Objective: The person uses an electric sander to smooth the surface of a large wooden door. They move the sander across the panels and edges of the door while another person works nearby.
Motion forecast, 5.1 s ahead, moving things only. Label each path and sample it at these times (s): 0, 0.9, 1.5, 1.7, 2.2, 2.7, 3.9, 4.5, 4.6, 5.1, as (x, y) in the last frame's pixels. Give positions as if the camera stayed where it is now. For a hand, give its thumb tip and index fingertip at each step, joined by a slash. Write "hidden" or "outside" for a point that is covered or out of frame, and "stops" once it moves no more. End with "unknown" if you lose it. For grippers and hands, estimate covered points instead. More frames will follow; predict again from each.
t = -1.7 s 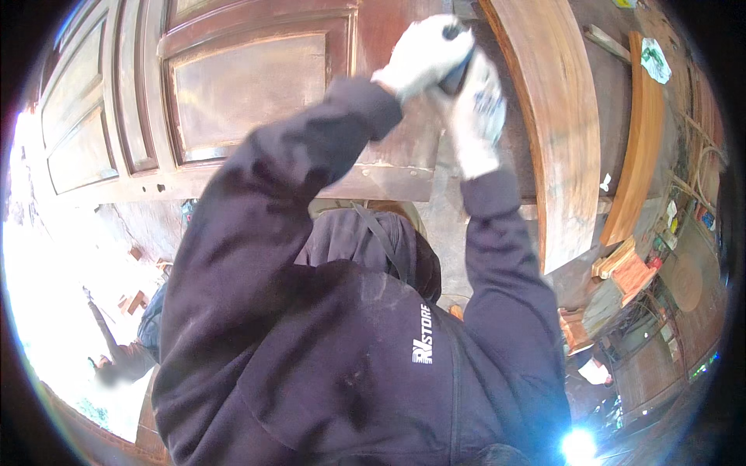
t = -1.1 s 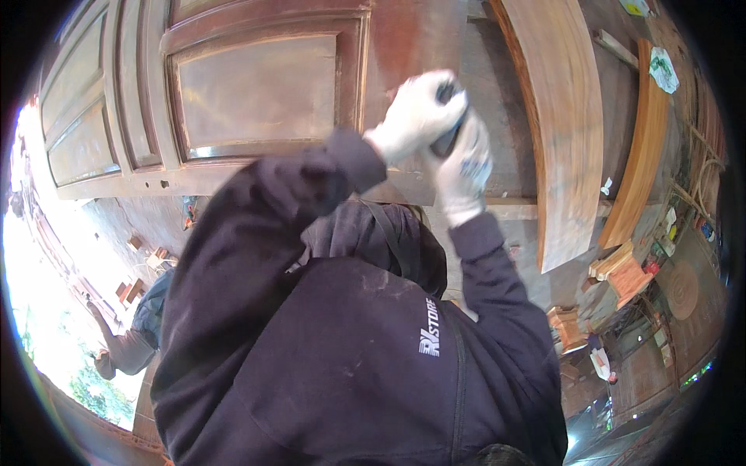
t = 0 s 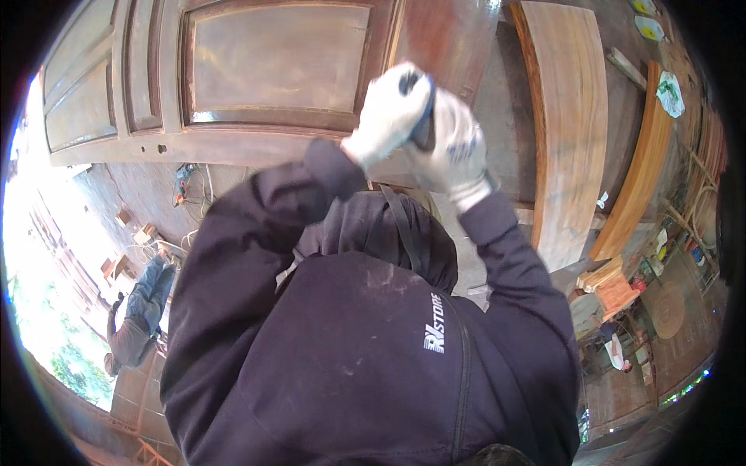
grey-blue electric sander: (420, 120) (432, 160) outside (463, 89) (456, 54) (484, 43) outside (432, 163) (429, 125) outside
left hand: (425, 79)/(419, 82) (459, 139)/(450, 134) outside (485, 47)/(481, 53) (478, 23)/(472, 22) (512, 17)/(500, 21) outside (453, 149)/(451, 135) (449, 101)/(445, 94) outside
right hand: (398, 137)/(431, 87) (408, 169)/(460, 136) outside (446, 90)/(492, 63) (430, 56)/(478, 27) (470, 43)/(508, 23) outside (414, 183)/(455, 146) (409, 145)/(449, 104) (475, 7)/outside

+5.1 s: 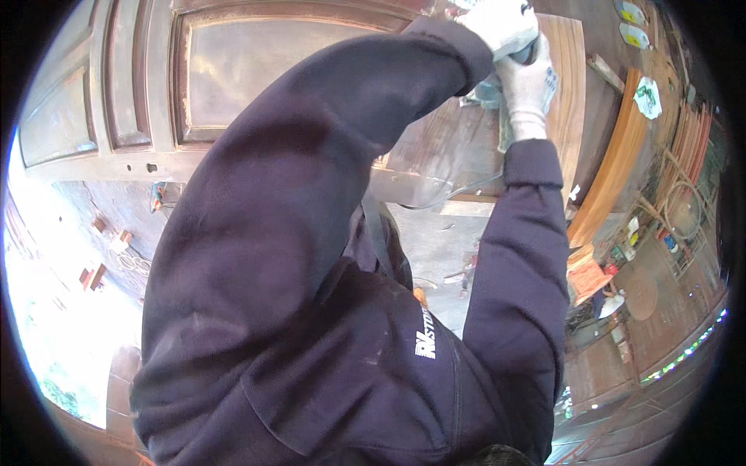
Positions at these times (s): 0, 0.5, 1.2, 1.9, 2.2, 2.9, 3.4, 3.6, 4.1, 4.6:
grey-blue electric sander: (518, 44) (435, 198) (420, 183) (417, 154) (451, 121) (428, 124) (402, 157) (383, 155) (387, 151) (407, 146)
left hand: (530, 27)/(527, 28) (456, 172)/(455, 167) (432, 155)/(432, 148) (407, 116)/(409, 116) (434, 90)/(432, 90) (411, 85)/(391, 82) (373, 125)/(358, 121) (347, 124)/(344, 129) (341, 117)/(340, 121) (367, 114)/(367, 119)
right hand: (502, 55)/(532, 42) (415, 206)/(458, 176) (406, 194)/(438, 160) (416, 168)/(421, 124) (439, 144)/(444, 101) (441, 157)/(446, 107) (419, 174)/(412, 132) (406, 173)/(395, 132) (413, 167)/(400, 132) (429, 161)/(421, 123)

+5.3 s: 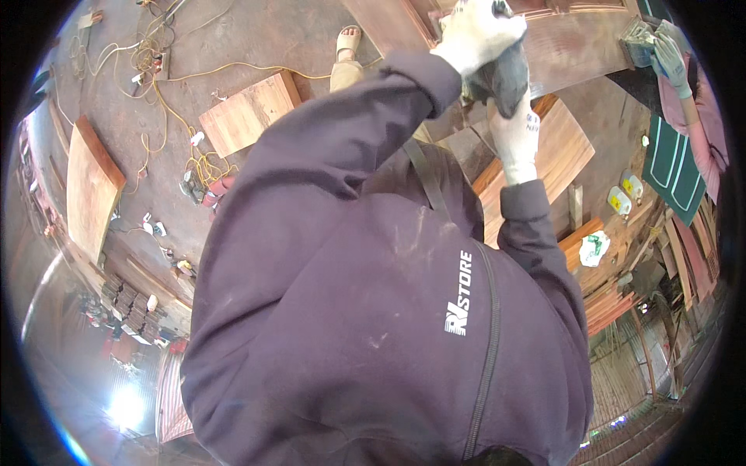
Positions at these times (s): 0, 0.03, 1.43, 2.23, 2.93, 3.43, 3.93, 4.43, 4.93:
grey-blue electric sander: (499, 68) (500, 63) (496, 117) (559, 102) (561, 71) (520, 98) (573, 64) (597, 56) (467, 97)
left hand: (522, 16)/(507, 18) (521, 13)/(507, 15) (533, 129)/(522, 86) (597, 115)/(582, 80) (593, 75)/(578, 36) (547, 110)/(557, 59) (600, 79)/(594, 41) (626, 70)/(612, 34) (516, 96)/(508, 76)
right hand: (490, 98)/(520, 71) (491, 94)/(521, 68) (455, 140)/(470, 142) (520, 103)/(520, 112) (519, 76)/(520, 84) (472, 115)/(482, 122) (535, 69)/(540, 78) (563, 59)/(561, 63) (422, 108)/(457, 118)

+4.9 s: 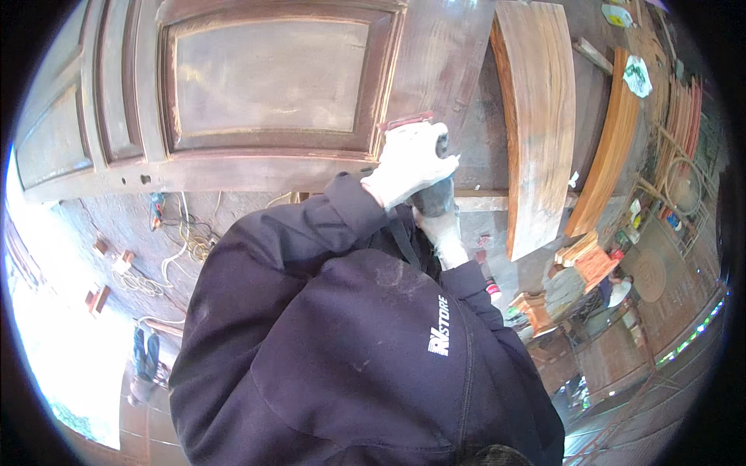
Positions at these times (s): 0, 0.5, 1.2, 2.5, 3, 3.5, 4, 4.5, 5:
grey-blue electric sander: (429, 177) (503, 67) (503, 89) (480, 146) (477, 171) (479, 126) (487, 79) (410, 193) (281, 192)
left hand: (456, 159)/(438, 142) (531, 32)/(518, 26) (543, 64)/(522, 52) (516, 120)/(496, 113) (512, 141)/(495, 136) (514, 97)/(496, 91) (516, 47)/(497, 46) (422, 175)/(410, 167) (238, 173)/(244, 170)
right hand: (411, 204)/(440, 175) (470, 96)/(491, 82) (487, 110)/(509, 90) (459, 162)/(492, 139) (455, 196)/(480, 170) (458, 152)/(481, 131) (465, 115)/(474, 104) (411, 218)/(426, 174) (311, 218)/(294, 173)

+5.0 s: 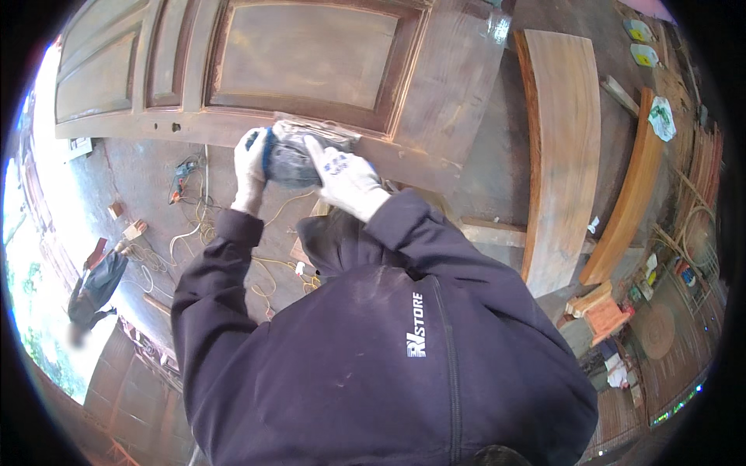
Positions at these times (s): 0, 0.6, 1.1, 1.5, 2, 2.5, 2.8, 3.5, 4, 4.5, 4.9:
grey-blue electric sander: (298, 157) (436, 186) (244, 145) (197, 111) (302, 139) (263, 66) outside outside outside outside outside
left hand: (263, 132)/(270, 132) (432, 155)/(426, 155) (224, 120)/(233, 121) (180, 87)/(189, 90) (273, 101)/(278, 106) (245, 33)/(251, 46) outside outside outside outside outside
right hand: (322, 187)/(314, 140) (435, 211)/(448, 169) (255, 169)/(240, 126) (204, 136)/(205, 95) (326, 187)/(341, 139) (271, 90)/(286, 47) (293, 11)/outside outside outside outside outside

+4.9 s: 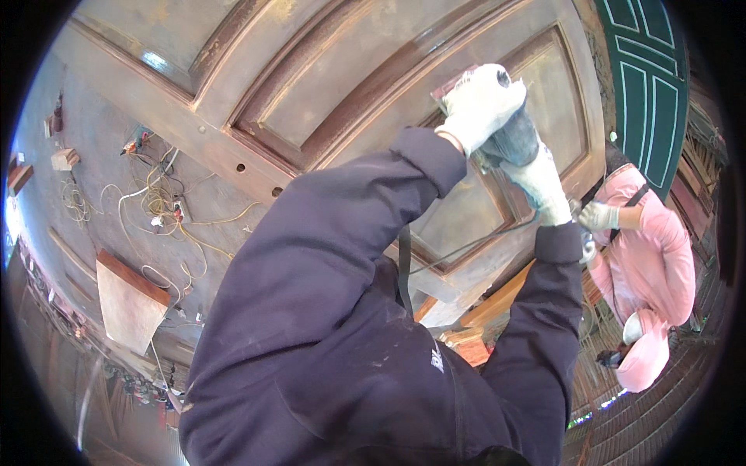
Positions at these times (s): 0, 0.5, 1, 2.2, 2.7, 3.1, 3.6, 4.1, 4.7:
grey-blue electric sander: (504, 130) (519, 164) (456, 81) (437, 45) (528, 184) (528, 192) (441, 58) (538, 198) (540, 192)
left hand: (523, 85)/(506, 89) (547, 132)/(530, 128) (474, 31)/(468, 31) outside (548, 159)/(538, 157) (548, 169)/(538, 165) (439, 1)/(440, 9) (559, 177)/(548, 170) (560, 172)/(549, 166)
right hand: (505, 162)/(516, 122) (502, 177)/(523, 152) (461, 118)/(474, 91) (450, 90)/(464, 68) (511, 193)/(544, 173) (512, 193)/(545, 178) (436, 80)/(466, 55) (530, 201)/(553, 187) (527, 191)/(554, 178)

